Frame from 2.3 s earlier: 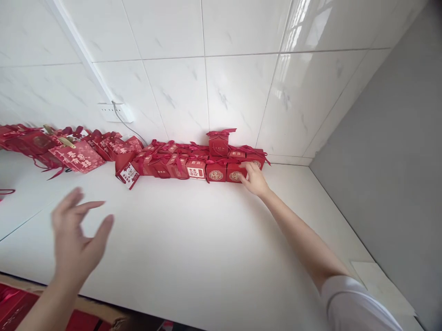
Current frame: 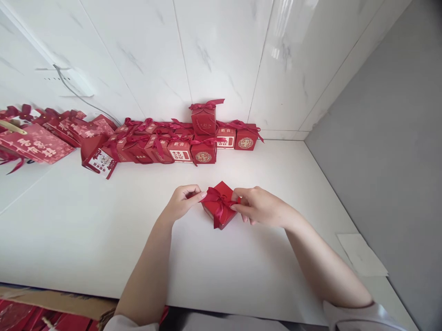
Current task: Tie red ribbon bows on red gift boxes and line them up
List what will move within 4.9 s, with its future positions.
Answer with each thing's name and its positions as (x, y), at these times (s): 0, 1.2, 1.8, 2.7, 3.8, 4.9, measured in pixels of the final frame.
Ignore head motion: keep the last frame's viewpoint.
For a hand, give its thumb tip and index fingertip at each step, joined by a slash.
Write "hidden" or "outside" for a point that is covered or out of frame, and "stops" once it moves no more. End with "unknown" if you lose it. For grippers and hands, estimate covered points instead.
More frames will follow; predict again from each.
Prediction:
left hand: (206, 193)/(197, 201) (220, 202)/(218, 199) (202, 216)/(195, 221) (205, 210)/(207, 217) (208, 203)/(212, 228) (207, 203)/(198, 214)
right hand: (234, 207)/(238, 211) (229, 210)/(235, 217) (232, 211)/(238, 210) (235, 198)/(246, 201) (241, 212)/(240, 216) (238, 199)/(244, 210)

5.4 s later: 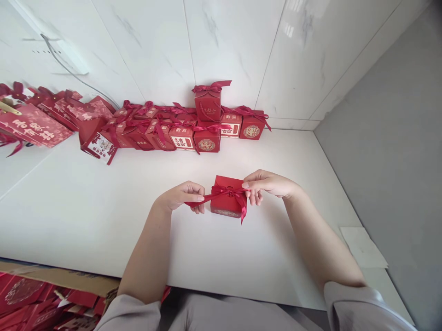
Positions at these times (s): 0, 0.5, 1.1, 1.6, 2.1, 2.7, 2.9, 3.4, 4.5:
left hand: (206, 199)/(198, 204) (217, 199)/(213, 214) (214, 213)/(210, 217) (213, 214)/(207, 218) (208, 215)/(203, 216) (231, 194)/(232, 193) (229, 194)/(232, 193) (226, 195)/(230, 194) (221, 193)/(220, 202)
right hand: (241, 187)/(247, 197) (242, 187)/(246, 198) (241, 184)/(248, 194) (241, 185)/(249, 194) (244, 185)/(246, 196) (240, 186)/(245, 194) (239, 184)/(245, 191) (238, 182)/(245, 188) (249, 203)/(258, 208)

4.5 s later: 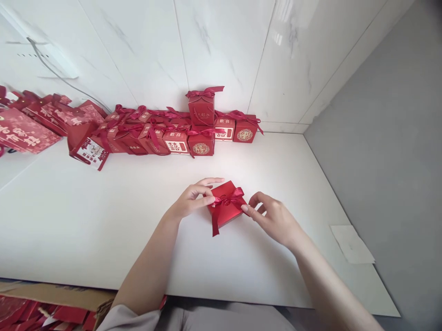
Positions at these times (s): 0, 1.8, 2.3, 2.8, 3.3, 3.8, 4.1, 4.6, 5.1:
left hand: (216, 197)/(216, 206) (218, 193)/(209, 206) (220, 193)/(208, 205) (221, 193)/(209, 206) (221, 189)/(217, 203) (222, 189)/(219, 204) (222, 188)/(219, 203) (225, 190)/(216, 205) (218, 188)/(212, 207)
right hand: (244, 206)/(252, 210) (238, 225)/(239, 236) (243, 219)/(241, 237) (248, 218)/(244, 235) (245, 224)/(245, 237) (244, 220)/(249, 217) (246, 221)/(243, 221) (251, 217)/(254, 226) (256, 209)/(261, 219)

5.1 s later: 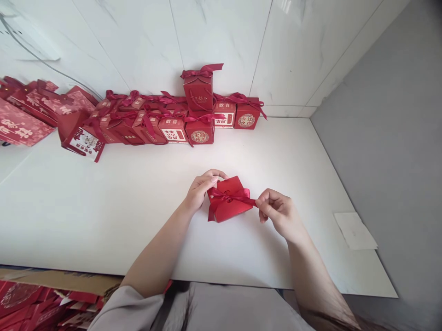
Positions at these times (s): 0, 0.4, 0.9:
left hand: (217, 178)/(212, 197) (222, 186)/(217, 197) (222, 184)/(215, 194)
right hand: (257, 199)/(262, 208) (263, 189)/(260, 193) (293, 228)/(289, 230)

